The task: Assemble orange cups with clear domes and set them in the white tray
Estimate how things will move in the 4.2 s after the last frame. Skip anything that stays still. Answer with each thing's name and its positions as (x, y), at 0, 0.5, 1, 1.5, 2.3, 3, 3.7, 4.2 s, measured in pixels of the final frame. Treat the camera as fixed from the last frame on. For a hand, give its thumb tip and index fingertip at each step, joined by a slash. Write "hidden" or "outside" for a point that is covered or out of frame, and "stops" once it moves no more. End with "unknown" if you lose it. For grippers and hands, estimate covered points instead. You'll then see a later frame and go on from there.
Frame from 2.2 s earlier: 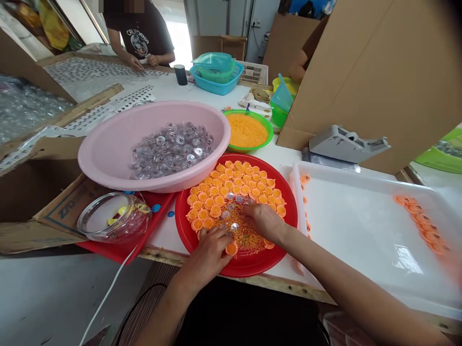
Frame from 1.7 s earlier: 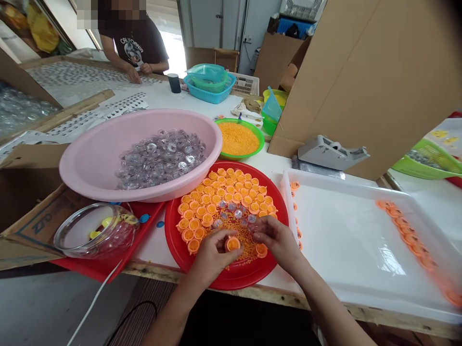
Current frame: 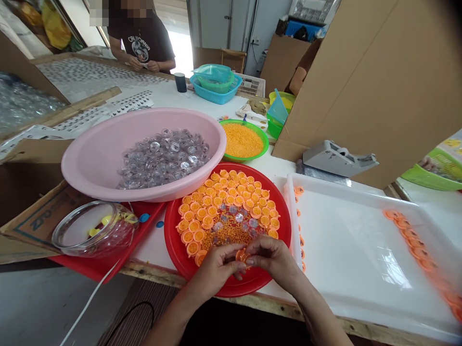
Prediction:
orange cup: (242, 256) (243, 251) (245, 254) (253, 243) (300, 201) (304, 201) stops
orange cup: (201, 258) (201, 258) (201, 258) (201, 258) (204, 258) (225, 255) (244, 253) (242, 247)
clear plastic dome: (243, 254) (243, 249) (245, 252) (252, 240) hidden hidden hidden hidden
clear plastic dome: hidden hidden hidden hidden hidden (249, 237) (248, 253) (244, 248)
left hand: (250, 265)/(254, 252) (247, 260)/(251, 248) (247, 261)/(251, 252) (251, 248)/(250, 240) (204, 264)/(211, 247) (224, 259)/(231, 248) (245, 258)/(247, 247) (242, 247)/(244, 240)
right hand: (245, 259)/(249, 256) (246, 258)/(250, 249) (249, 257)/(253, 256) (253, 250)/(254, 246) (296, 197)/(296, 201) (249, 243)/(244, 242) (250, 252)/(251, 249) (247, 252)/(251, 250)

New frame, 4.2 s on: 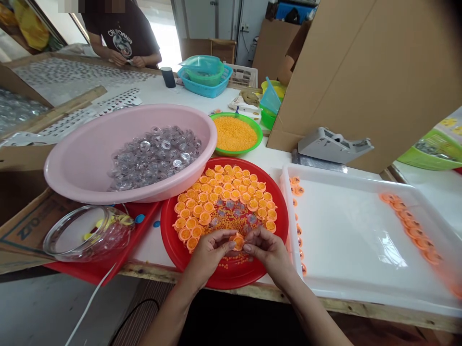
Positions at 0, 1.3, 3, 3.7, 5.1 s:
orange cup: (238, 241) (241, 240) (303, 183) stops
orange cup: (193, 244) (193, 244) (194, 248) (229, 241) (238, 251)
clear plastic dome: hidden hidden hidden (248, 232) (241, 249)
left hand: (238, 241)/(240, 234) (237, 240)/(237, 231) (193, 250)/(196, 245) (235, 247)/(234, 235) (246, 259)/(250, 248)
right hand: (244, 246)/(248, 243) (246, 244)/(242, 234) (226, 227)/(226, 232) (245, 246)/(247, 234) (245, 254)/(250, 253)

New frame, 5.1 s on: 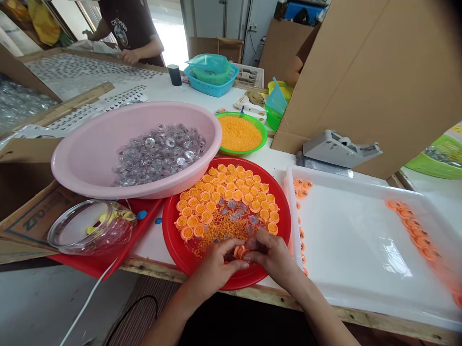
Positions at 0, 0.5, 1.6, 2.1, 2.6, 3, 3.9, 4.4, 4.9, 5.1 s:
orange cup: (240, 252) (241, 247) (309, 207) (303, 205) stops
orange cup: (199, 230) (199, 230) (201, 230) (200, 231) (216, 239) (227, 239) (231, 238) (237, 237) stops
left hand: (248, 261)/(251, 249) (247, 256)/(248, 244) (195, 232)/(198, 226) (196, 235)/(202, 227) (222, 242)/(218, 235) (229, 236)/(233, 229) (231, 236)/(231, 231) (239, 243)/(239, 229) (236, 238)/(238, 230) (236, 237)/(237, 230)
right hand: (246, 255)/(252, 255) (245, 253)/(250, 252) (308, 202)/(312, 205) (233, 247)/(222, 247) (239, 242)/(236, 242) (240, 244)/(235, 233) (245, 240)/(251, 236) (241, 242)/(244, 238) (242, 245)/(244, 242) (243, 246)/(242, 243)

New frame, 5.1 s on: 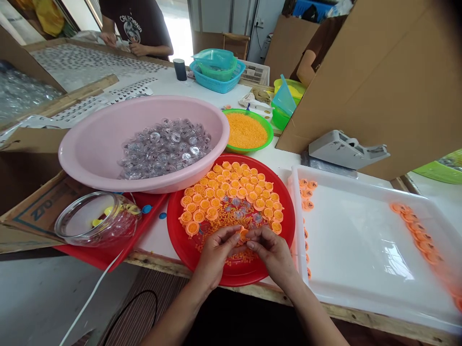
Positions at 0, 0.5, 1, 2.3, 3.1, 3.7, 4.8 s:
orange cup: (243, 234) (243, 234) (244, 242) (250, 240) (249, 247) (248, 239) (266, 239)
clear plastic dome: hidden hidden (245, 240) (250, 238) (248, 245) (246, 237) (265, 236)
left hand: (242, 234)/(242, 227) (243, 235)/(242, 227) (253, 250)/(250, 237) (253, 249)/(252, 235) (254, 256)/(256, 240) (246, 243)/(246, 228) (248, 228)/(258, 230)
right hand: (248, 243)/(247, 240) (248, 238)/(251, 242) (250, 240)/(250, 239) (256, 248)/(257, 249) (254, 252)/(256, 253) (250, 247)/(249, 238) (268, 246)/(269, 240)

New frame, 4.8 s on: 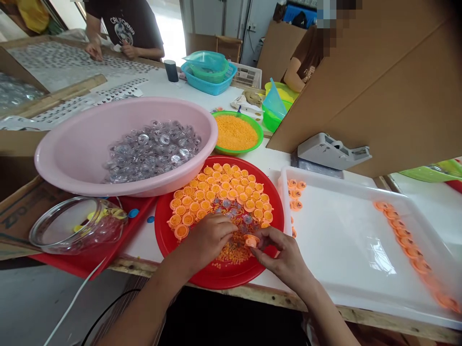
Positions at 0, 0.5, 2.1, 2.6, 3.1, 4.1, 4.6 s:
orange cup: (251, 241) (248, 242) hidden (300, 196) stops
orange cup: (181, 232) (181, 232) (199, 234) (211, 244) (210, 235) (202, 234) (205, 242)
left hand: (234, 231)/(244, 232) (240, 238)/(247, 242) (199, 236)/(203, 225) (216, 247)/(215, 235) (218, 239)/(214, 229) (209, 235)/(206, 225) (213, 246)/(211, 236)
right hand: (254, 248)/(256, 242) (252, 250)/(251, 243) (288, 203)/(287, 204) (238, 216)/(232, 216) (237, 233)/(239, 227) (246, 230)/(241, 230) unknown

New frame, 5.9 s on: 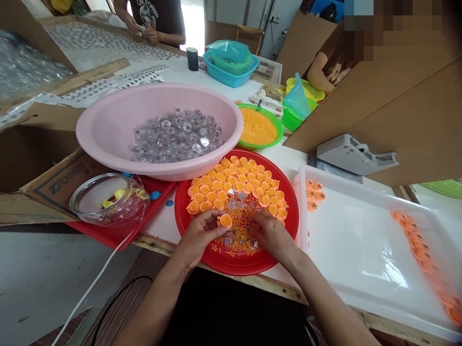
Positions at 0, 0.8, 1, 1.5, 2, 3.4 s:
orange cup: (225, 221) (227, 224) (228, 225) (235, 227) (238, 230) (246, 235)
clear plastic dome: hidden (261, 211) (262, 211) (251, 226) (262, 209) (249, 232)
left hand: (230, 225)/(226, 214) (233, 227)/(230, 217) (235, 231)/(232, 218) (241, 231)/(239, 218) (246, 233)/(242, 221) (261, 243)/(263, 227)
right hand: (256, 229)/(248, 228) (265, 229)/(259, 230) (265, 229)/(259, 228) (252, 230)/(251, 224) (259, 229)/(263, 223) (249, 237)/(254, 231)

